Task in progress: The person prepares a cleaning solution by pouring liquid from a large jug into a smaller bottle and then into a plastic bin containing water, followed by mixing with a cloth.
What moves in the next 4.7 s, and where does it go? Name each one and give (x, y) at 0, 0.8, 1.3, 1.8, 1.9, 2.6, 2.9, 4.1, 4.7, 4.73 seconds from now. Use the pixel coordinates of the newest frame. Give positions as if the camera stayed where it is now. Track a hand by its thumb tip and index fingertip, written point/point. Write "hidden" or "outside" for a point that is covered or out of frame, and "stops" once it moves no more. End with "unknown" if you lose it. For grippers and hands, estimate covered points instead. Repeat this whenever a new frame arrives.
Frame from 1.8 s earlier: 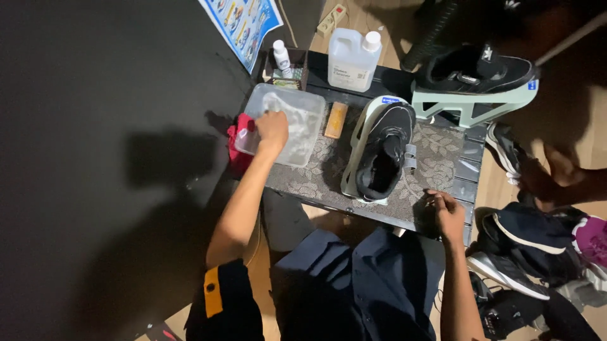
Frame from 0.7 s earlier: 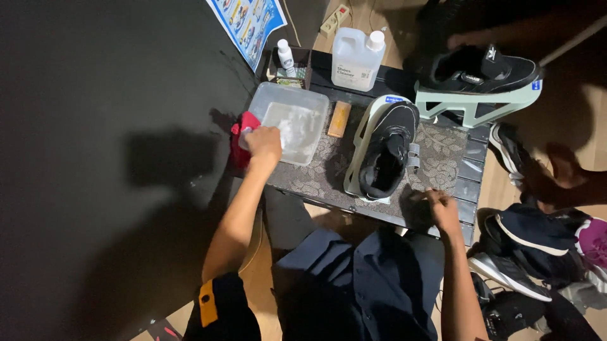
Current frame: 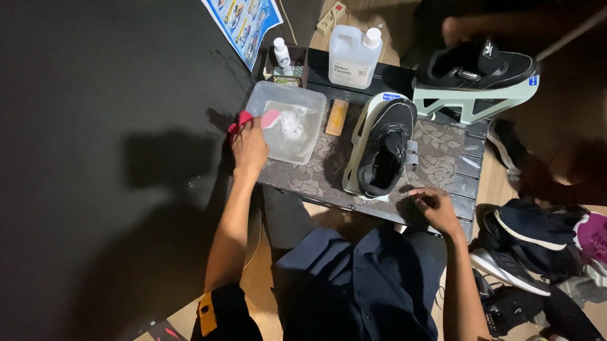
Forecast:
pink-handled scrub brush: (268, 120) (287, 126) (275, 126) (276, 118) (284, 122) (270, 121) (326, 142) (342, 114) (344, 106) (345, 107)
left hand: (259, 142)/(259, 120) (278, 140)/(277, 124) (262, 130)/(262, 130) (272, 127)/(271, 133) (278, 132)/(278, 137) (272, 150)/(271, 130) (325, 176)/(329, 152) (342, 148)/(342, 124) (340, 142)/(347, 118) (342, 141)/(347, 119)
right hand: (413, 202)/(407, 193) (423, 193)/(419, 190) stops

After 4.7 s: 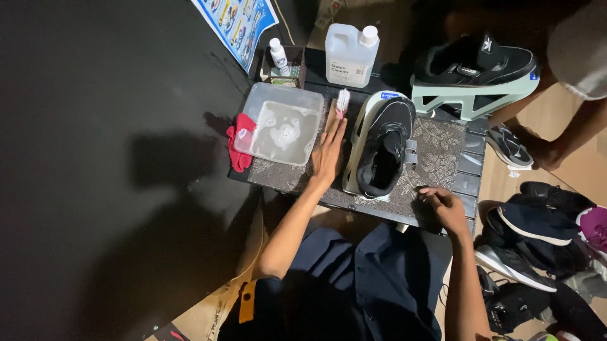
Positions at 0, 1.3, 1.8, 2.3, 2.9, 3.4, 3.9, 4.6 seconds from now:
pink-handled scrub brush: (341, 109) (343, 124) stops
red cloth: (240, 142) (240, 142) (240, 142) (243, 132) (213, 123) (239, 116) (276, 122) (290, 119)
left hand: (340, 142)/(345, 121) (328, 152)/(327, 127) (329, 190)/(328, 177) (242, 127)/(238, 130) (200, 118)/(201, 115) (190, 118)/(196, 129) (262, 115)/(263, 114) (276, 112)/(293, 98)
right hand: (425, 192)/(419, 189) (426, 191)/(419, 189) (426, 192)/(419, 190) (424, 193)/(417, 192) (425, 192)/(418, 190) (410, 153)/(398, 150) (292, 151)/(292, 100) (298, 121)/(294, 108)

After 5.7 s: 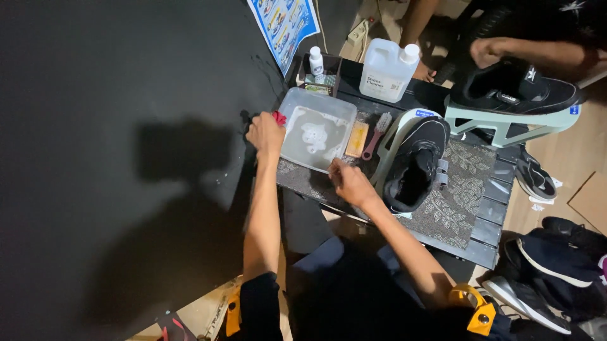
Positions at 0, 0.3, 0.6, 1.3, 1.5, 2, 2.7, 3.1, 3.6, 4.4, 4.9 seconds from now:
red cloth: (278, 120) (276, 123) (278, 130) (282, 143) (282, 142) (284, 138) (273, 154) (285, 130) (443, 121) (520, 167) (486, 174)
clear plastic bin: (316, 131) (317, 132) (320, 137) (325, 146) (325, 145) (324, 146) (317, 146) (346, 116) (532, 122) (548, 183) (514, 185)
left hand: (276, 125)/(272, 124) (274, 130)/(273, 131) (278, 138)/(279, 140) (285, 145)/(285, 149) (287, 141)/(282, 142) (292, 141)/(274, 125) (278, 150)/(278, 155) (291, 125)/(288, 134) (449, 118)/(444, 136) (499, 179)/(504, 160) (477, 176)/(475, 169)
right hand: (332, 178)/(329, 175) (338, 178)/(335, 173) (344, 182)/(339, 179) (351, 190)/(349, 187) (344, 192)/(345, 181) (338, 195)/(338, 178) (340, 191)/(336, 177) (382, 170)/(379, 168) (578, 194)/(579, 201) (570, 243)/(579, 219) (526, 235)/(535, 245)

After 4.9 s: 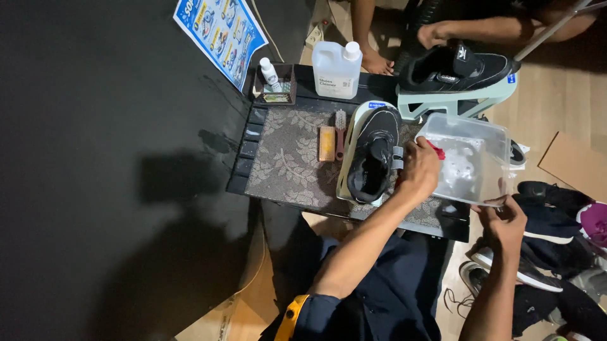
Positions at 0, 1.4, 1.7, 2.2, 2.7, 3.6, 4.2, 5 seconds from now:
red cloth: (433, 153) (416, 167) (424, 165) (461, 143) (460, 151) (511, 173) (466, 151) (461, 145)
clear plastic bin: (462, 159) (451, 158) (448, 160) (445, 161) (444, 160) (440, 159) stops
left hand: (426, 157)/(425, 150) (427, 161)/(429, 141) (448, 162)/(452, 148) (466, 142)/(462, 136) (452, 189)/(468, 119) (519, 215)/(501, 155) (463, 152)/(455, 151) (439, 120)/(449, 118)
right hand: (479, 204)/(488, 212) (473, 202)/(481, 212) (468, 205)/(478, 214) (467, 207)/(468, 210) (468, 206)/(468, 208) (470, 215)/(464, 205) (499, 166)/(475, 136) (446, 136)/(453, 128)

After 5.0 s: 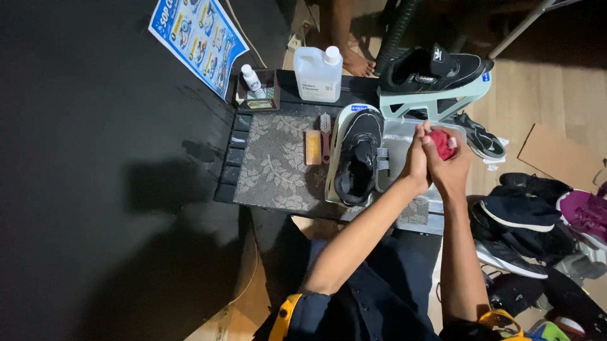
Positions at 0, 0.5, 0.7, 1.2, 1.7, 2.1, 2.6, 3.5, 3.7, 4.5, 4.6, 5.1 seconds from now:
red cloth: (440, 145) (442, 152) (444, 154) (447, 167) (438, 159) (432, 154) (424, 147) hidden hidden hidden hidden (448, 141)
left hand: (418, 122)/(427, 118) (434, 126)/(457, 139) (435, 122)/(467, 148) (462, 177)/(465, 171) (457, 172)/(449, 175) (434, 161)/(434, 171) (431, 145)/(432, 128) (435, 132)/(437, 134) (432, 132)/(436, 138) (426, 117)/(420, 126) (425, 121)/(417, 126) (433, 127)/(417, 116)
right hand: (424, 137)/(430, 129) (451, 126)/(448, 148) (450, 118)/(454, 145) (442, 129)/(463, 152) (453, 114)/(453, 144) (459, 114)/(450, 129) (436, 123)/(429, 118) (439, 121)/(425, 140) (433, 128)/(442, 112) (426, 127)/(418, 144) (418, 126)/(412, 134) (433, 126)/(433, 144)

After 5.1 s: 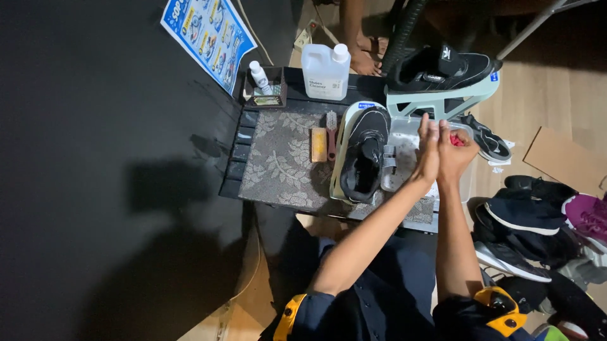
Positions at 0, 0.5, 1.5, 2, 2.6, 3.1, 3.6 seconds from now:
red cloth: (456, 140) (449, 151) (434, 171) stops
black sneaker: (440, 71) (440, 71) (443, 69) (441, 68) (447, 68) (443, 66) (453, 70)
left hand: (442, 124)/(425, 114) (475, 138)/(456, 117) (419, 91)/(416, 75) (388, 64)/(384, 68) (426, 71)/(403, 71) (404, 74)/(394, 88) (408, 63)/(406, 51)
right hand: (441, 124)/(441, 142) (442, 130)/(436, 139) (434, 144)/(431, 140) (433, 146)/(427, 144) stops

